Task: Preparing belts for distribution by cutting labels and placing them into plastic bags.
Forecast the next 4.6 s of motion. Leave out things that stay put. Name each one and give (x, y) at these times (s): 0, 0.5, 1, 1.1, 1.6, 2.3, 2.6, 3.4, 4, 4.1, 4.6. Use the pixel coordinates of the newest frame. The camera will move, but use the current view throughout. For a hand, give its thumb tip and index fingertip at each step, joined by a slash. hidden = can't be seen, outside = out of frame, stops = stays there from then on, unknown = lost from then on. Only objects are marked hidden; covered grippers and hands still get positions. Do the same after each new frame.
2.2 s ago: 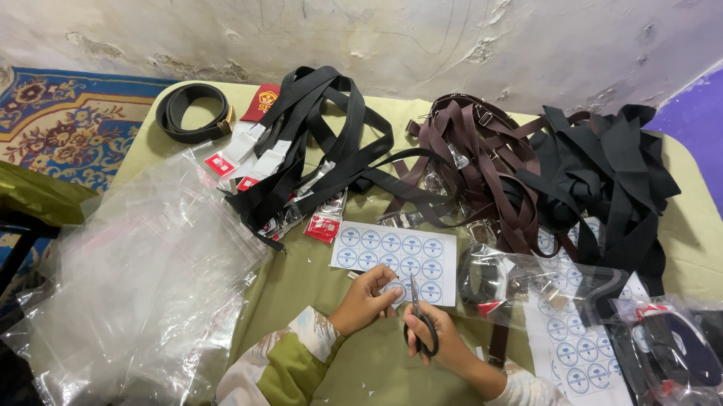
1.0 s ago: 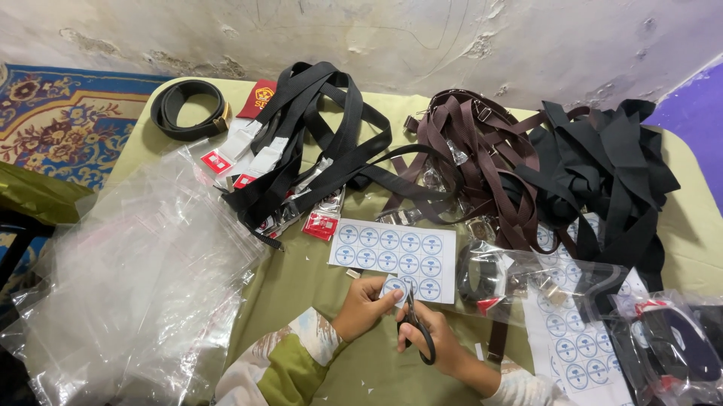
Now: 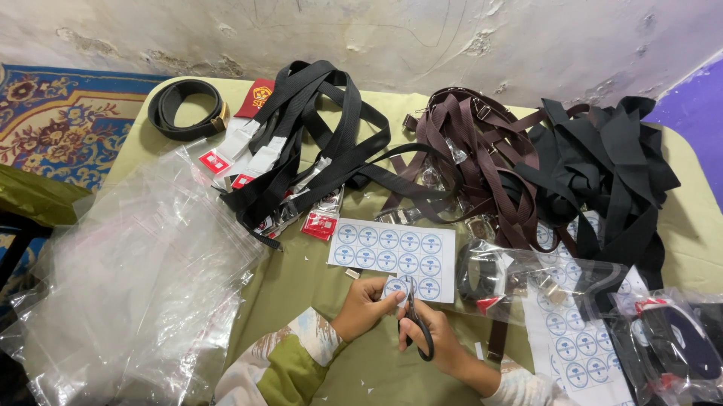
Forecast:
left hand: (404, 292)/(389, 309) (404, 292)/(386, 308) (401, 287)/(378, 304) (399, 285)/(373, 300) (394, 278)/(373, 295) (397, 282)/(374, 302) (397, 282)/(375, 301) (393, 276)/(376, 295) (395, 280)/(371, 299) (397, 284)/(373, 301) (399, 290)/(379, 306)

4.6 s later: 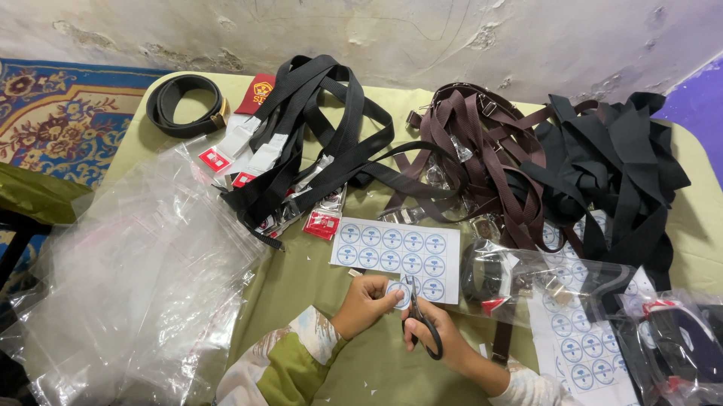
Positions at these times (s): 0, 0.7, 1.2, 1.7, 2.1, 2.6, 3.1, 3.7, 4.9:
left hand: (403, 291)/(382, 307) (403, 290)/(383, 307) (403, 289)/(381, 305) (399, 285)/(373, 298) (395, 278)/(380, 297) (393, 277)/(380, 296) (392, 276)/(382, 293) (392, 275)/(381, 290) (404, 287)/(396, 297)

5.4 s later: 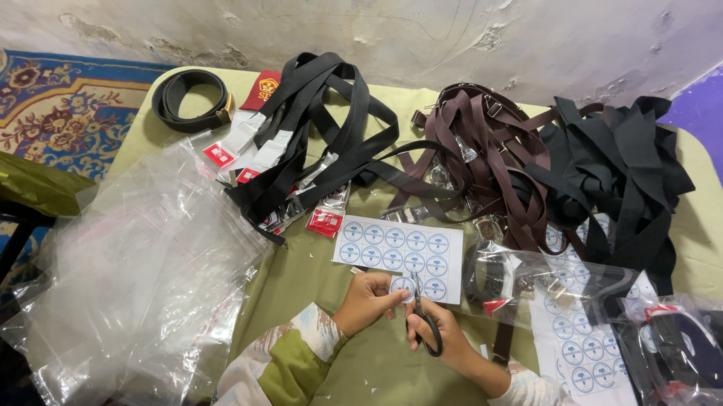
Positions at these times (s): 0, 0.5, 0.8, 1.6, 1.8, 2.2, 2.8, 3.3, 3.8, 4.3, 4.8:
left hand: (410, 291)/(397, 303) (402, 284)/(383, 297) (399, 282)/(375, 294) (400, 285)/(380, 298) (402, 285)/(383, 300) (401, 282)/(382, 297) (403, 282)/(399, 287) (405, 285)/(391, 298) stops

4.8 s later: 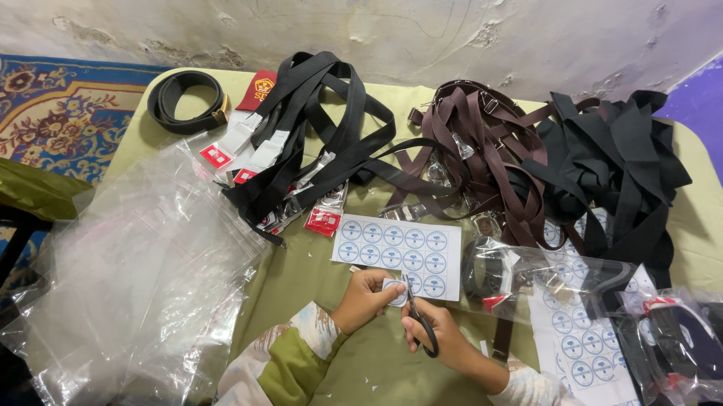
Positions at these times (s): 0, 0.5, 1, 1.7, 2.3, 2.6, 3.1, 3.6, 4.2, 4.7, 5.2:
left hand: (405, 284)/(389, 300) (401, 282)/(384, 296) (399, 280)/(374, 292) (396, 277)/(375, 291) (400, 279)/(386, 288) (404, 284)/(397, 289) (405, 287)/(399, 292) (408, 288)/(401, 298) (406, 287)/(400, 296) (404, 285)/(396, 293) (403, 283)/(391, 294)

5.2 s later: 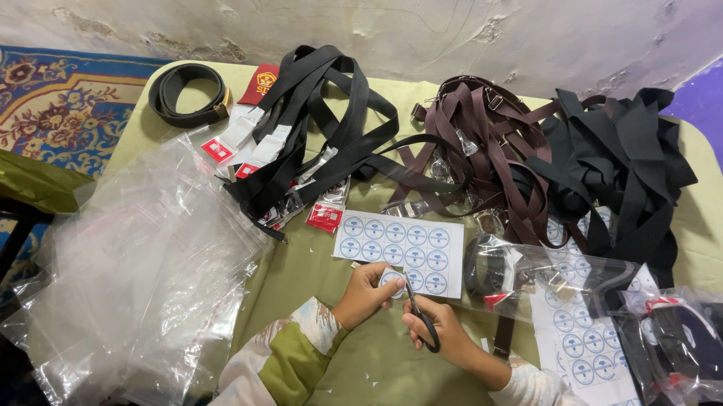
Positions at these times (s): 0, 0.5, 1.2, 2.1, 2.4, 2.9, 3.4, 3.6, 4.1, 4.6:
left hand: (405, 280)/(393, 291) (404, 280)/(392, 291) (402, 279)/(388, 291) (403, 278)/(389, 290) (404, 278)/(398, 279) (398, 274)/(383, 297) (407, 284)/(393, 307) (407, 285)/(392, 308) (405, 284)/(385, 304) (405, 282)/(390, 302)

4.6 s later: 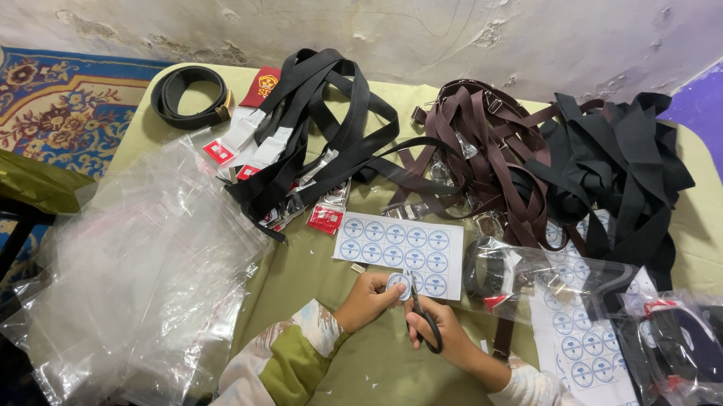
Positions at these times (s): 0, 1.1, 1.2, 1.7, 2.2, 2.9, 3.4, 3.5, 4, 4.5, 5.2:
black-handled scissors: (419, 311) (418, 312) (417, 313) (419, 311) (419, 311) (420, 310) (420, 308) (422, 308) (421, 337) (403, 321) (402, 321)
small round blue-and-white label: (399, 285) (392, 279) (392, 279) (395, 279) (393, 278) (396, 278) (395, 268) (396, 265) (400, 268) (395, 275) (409, 291)
left hand: (405, 284)/(389, 304) (395, 274)/(380, 295) (395, 274)/(381, 295) (397, 274)/(381, 295) (397, 273)/(381, 295) (393, 276)/(389, 295) (393, 270)/(385, 293) (392, 267)/(381, 290) (395, 268)/(399, 258) (391, 265)/(401, 261) (394, 274)/(404, 267)
right hand: (407, 314)/(410, 323) (404, 316)/(409, 324) (404, 316)/(408, 324) (405, 315)/(410, 323) (406, 314)/(410, 322) (406, 314)/(411, 322) (409, 311)/(411, 319) (411, 310)/(410, 314) (406, 356)/(412, 323) (419, 329)/(407, 323) (431, 306)/(418, 288)

